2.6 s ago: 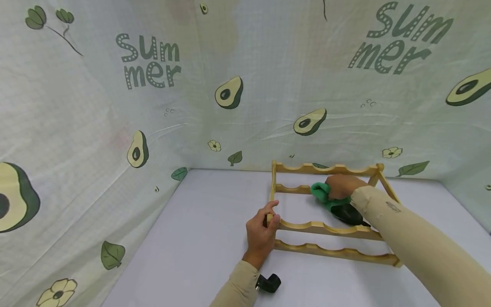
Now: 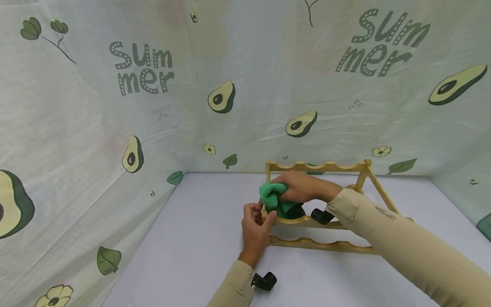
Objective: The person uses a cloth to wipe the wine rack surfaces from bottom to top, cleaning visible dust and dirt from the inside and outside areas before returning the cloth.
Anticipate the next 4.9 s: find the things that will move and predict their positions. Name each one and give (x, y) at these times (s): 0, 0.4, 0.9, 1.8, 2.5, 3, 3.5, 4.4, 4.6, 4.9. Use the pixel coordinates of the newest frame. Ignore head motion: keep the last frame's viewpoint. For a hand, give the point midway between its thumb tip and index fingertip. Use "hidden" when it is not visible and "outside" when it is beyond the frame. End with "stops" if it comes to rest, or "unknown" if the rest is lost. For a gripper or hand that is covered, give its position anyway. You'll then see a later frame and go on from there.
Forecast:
green cleaning cloth: (278, 200) (278, 204) (275, 201) (296, 186) (317, 185) (341, 187) (361, 196) (362, 182) (363, 181) (360, 177)
right hand: (275, 201) (274, 209) (270, 201) (296, 179) (319, 176) (343, 177) (363, 189) (370, 175) (372, 176) (370, 171)

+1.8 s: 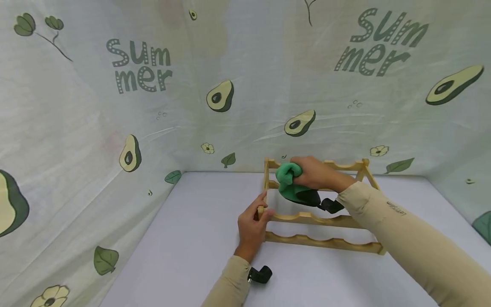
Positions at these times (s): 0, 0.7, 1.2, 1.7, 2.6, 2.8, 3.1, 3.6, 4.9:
green cleaning cloth: (295, 185) (316, 184) (339, 186) (359, 195) (360, 182) (361, 181) (358, 176) (349, 170) (372, 189)
right hand: (295, 178) (317, 175) (341, 177) (361, 188) (368, 175) (370, 175) (368, 170) (360, 163) (382, 183)

